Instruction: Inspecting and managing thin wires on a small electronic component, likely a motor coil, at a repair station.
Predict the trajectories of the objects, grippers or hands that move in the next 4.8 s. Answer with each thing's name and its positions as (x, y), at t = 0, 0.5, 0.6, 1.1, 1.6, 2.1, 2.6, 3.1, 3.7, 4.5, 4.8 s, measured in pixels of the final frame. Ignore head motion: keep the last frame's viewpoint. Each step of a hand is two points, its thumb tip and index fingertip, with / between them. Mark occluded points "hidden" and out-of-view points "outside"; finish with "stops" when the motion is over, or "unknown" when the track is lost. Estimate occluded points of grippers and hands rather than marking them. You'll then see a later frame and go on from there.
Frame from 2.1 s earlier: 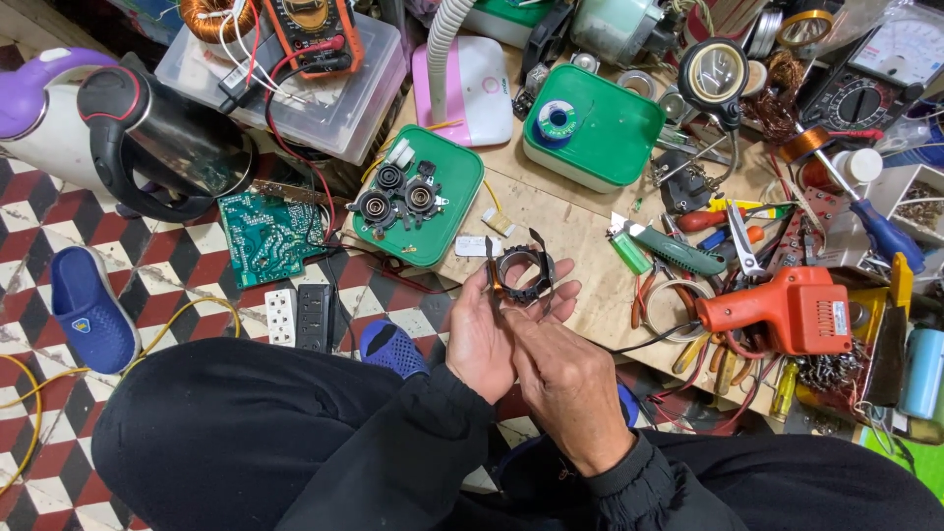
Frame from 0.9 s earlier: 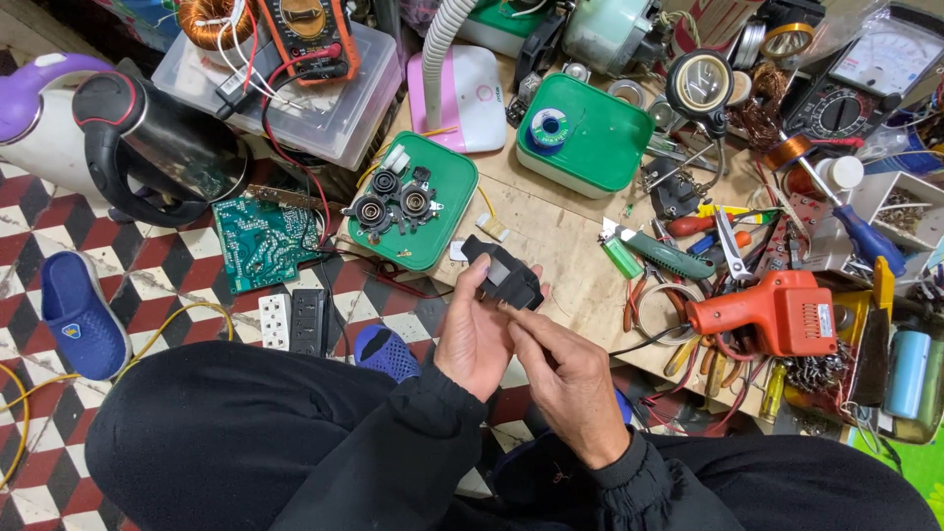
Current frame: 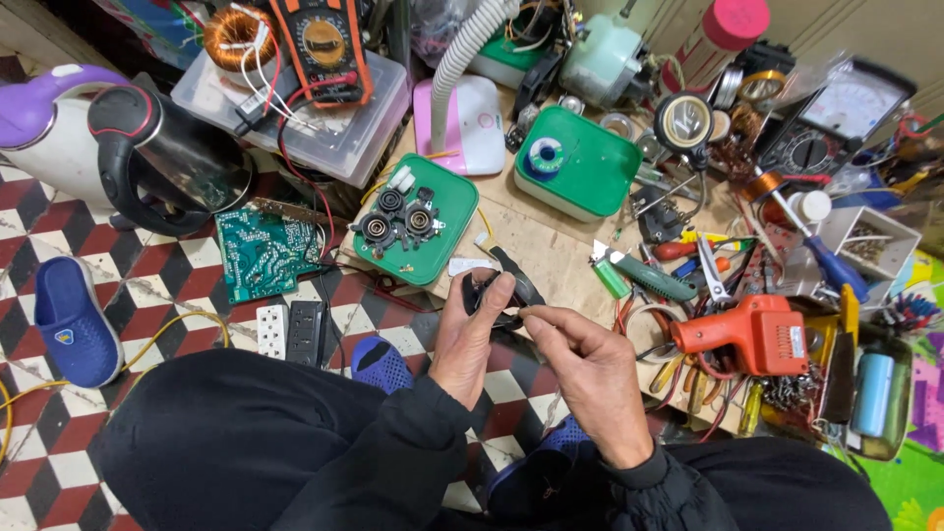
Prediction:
black plastic motor coil with copper winding: (500, 294) (519, 291) (526, 297) (526, 298) (525, 274) (521, 266) (509, 273) (502, 294) (503, 296) (476, 307) (474, 306)
left hand: (503, 287)/(495, 280) (525, 296)/(512, 258) (544, 296)/(520, 261) (548, 290)/(541, 269) (553, 263)/(540, 246) (551, 265)/(533, 247) (542, 282)/(529, 249) (528, 273)/(527, 266) (533, 269)/(535, 272) (515, 277)/(511, 292) (514, 281)/(511, 294)
right hand: (535, 331)/(525, 314) (566, 293)/(559, 295) (562, 287)/(553, 287) (573, 263)/(569, 265) (578, 230)/(582, 235) (573, 224)/(573, 227) (571, 218)/(573, 223) (570, 214)/(572, 217) (568, 216)/(571, 218) (580, 220)/(590, 222) (585, 220)/(595, 223)

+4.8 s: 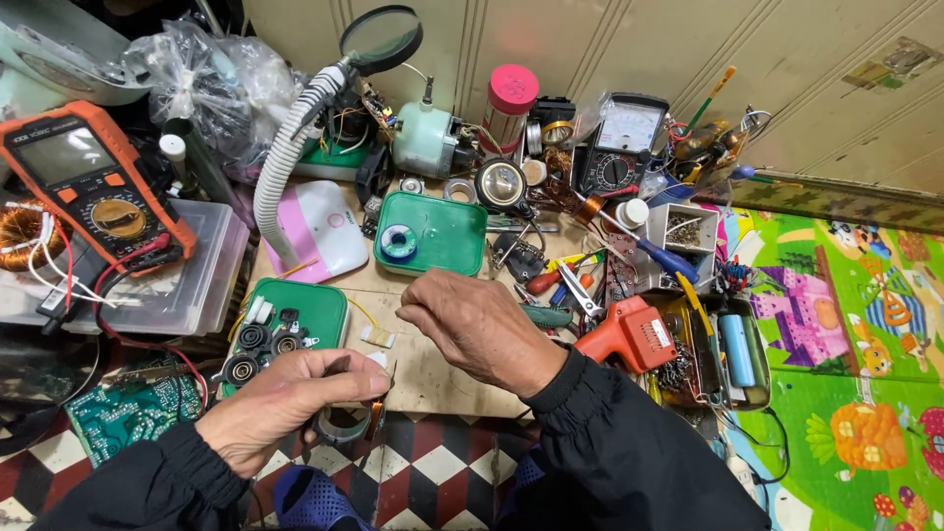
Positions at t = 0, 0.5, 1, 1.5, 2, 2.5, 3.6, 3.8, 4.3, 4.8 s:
black plastic motor coil with copper winding: (347, 417) (339, 417) (338, 422) (335, 425) (320, 434) (305, 436) (315, 438) stops
left hand: (376, 380)/(383, 389) (369, 381)/(377, 392) (370, 385)/(377, 395) (365, 391)/(368, 399) (346, 393)/(360, 400) (333, 397)/(346, 402) (342, 405)/(348, 415) (344, 400)/(351, 410) (345, 407)/(352, 421) (347, 403)/(354, 411)
right hand: (409, 310)/(419, 309) (442, 303)/(453, 300) (492, 281)/(506, 284) (495, 293)/(506, 294) (503, 284)/(516, 286) (495, 292)/(508, 293) (361, 411)/(351, 389) (373, 404)/(368, 385) (383, 393)/(382, 387) (381, 381)/(383, 377)

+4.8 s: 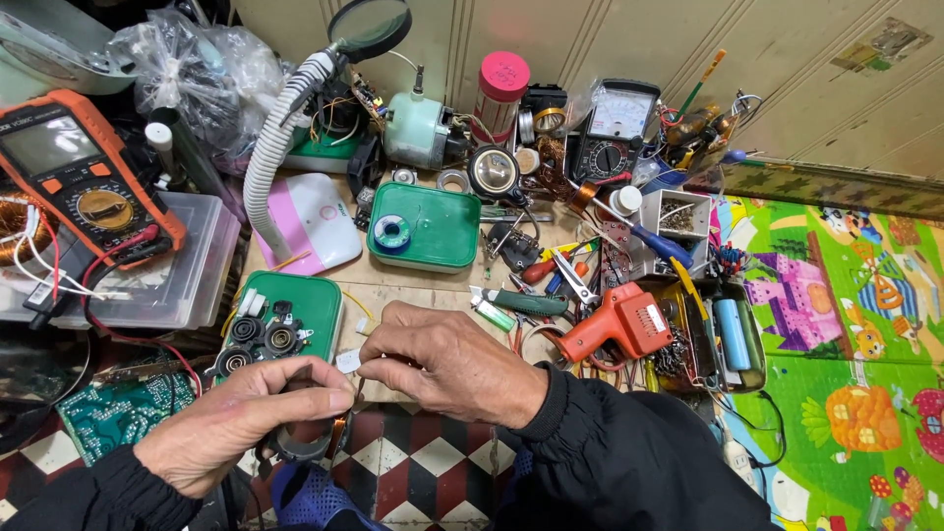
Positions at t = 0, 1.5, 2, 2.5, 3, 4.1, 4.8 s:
black plastic motor coil with copper winding: (308, 434) (334, 405) (335, 401) (335, 395) stops
left hand: (339, 396)/(347, 404) (341, 406)/(363, 375) (341, 402)/(367, 367) (337, 393)/(369, 348) (335, 393)/(370, 349) (332, 399)/(374, 354) (332, 400)/(371, 360)
right hand: (372, 373)/(375, 368) (386, 337)/(392, 336) (385, 337)/(392, 346) (383, 326)/(387, 336) (381, 324)/(386, 336) (379, 323)/(382, 335) (374, 330)/(378, 339)

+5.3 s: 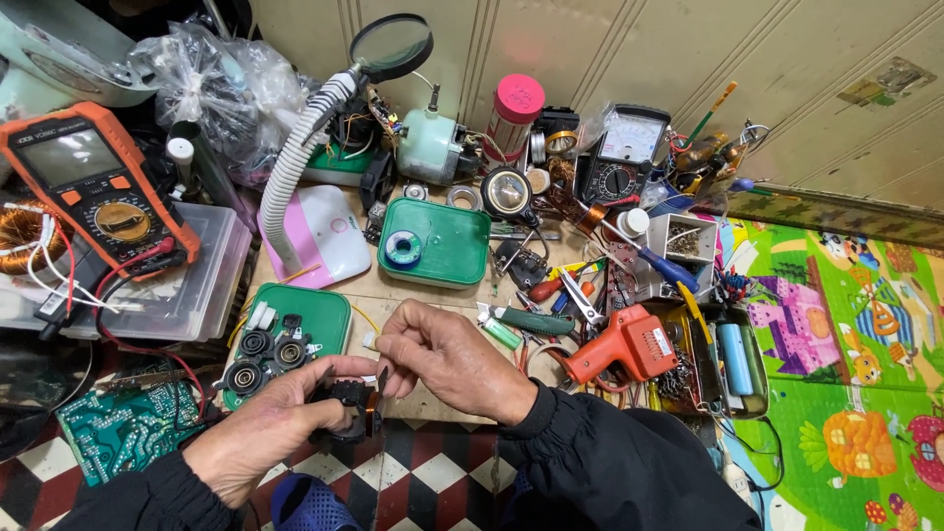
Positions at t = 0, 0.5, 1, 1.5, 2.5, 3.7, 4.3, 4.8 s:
black plastic motor coil with copper winding: (350, 409) (358, 408) (365, 397) (363, 398) (369, 391) (370, 386) (341, 360) (336, 352)
left hand: (336, 417)/(379, 375) (353, 410)/(374, 377) (361, 410)/(379, 384) (367, 403)/(370, 381) (370, 397)/(369, 377) (374, 394)/(370, 362) (334, 349)/(335, 340) (335, 349)/(332, 336)
right hand: (385, 344)/(388, 354) (392, 334)/(397, 346) (403, 319)/(402, 332) (399, 317)/(398, 327) (399, 310)/(399, 322) (387, 319)/(385, 327) (386, 341)/(388, 353) (383, 341)/(384, 355)

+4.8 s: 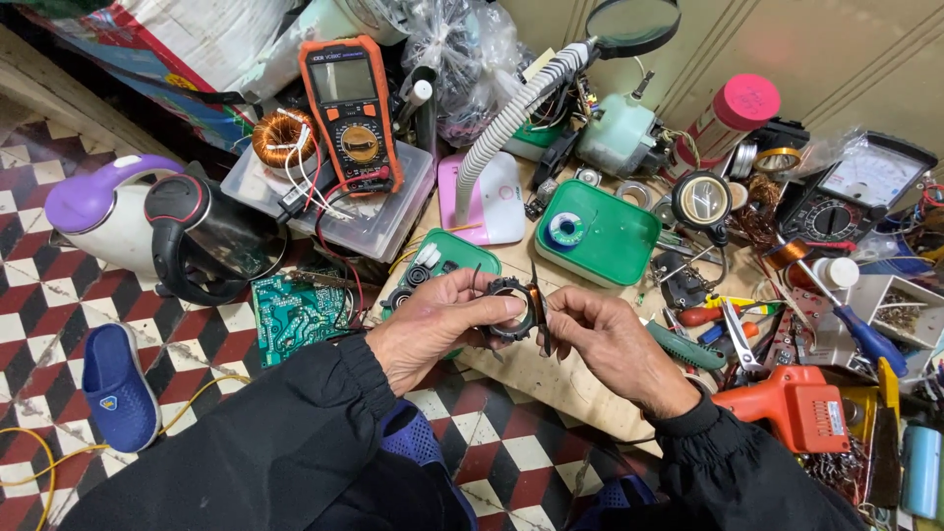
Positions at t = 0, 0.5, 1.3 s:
black plastic motor coil with copper winding: (513, 310) (508, 321) (506, 340)
left hand: (518, 306)/(509, 294) (516, 312)/(511, 304) (501, 328)/(517, 323)
right hand: (547, 315)/(543, 327) (543, 340)/(534, 348) (569, 359)/(557, 363)

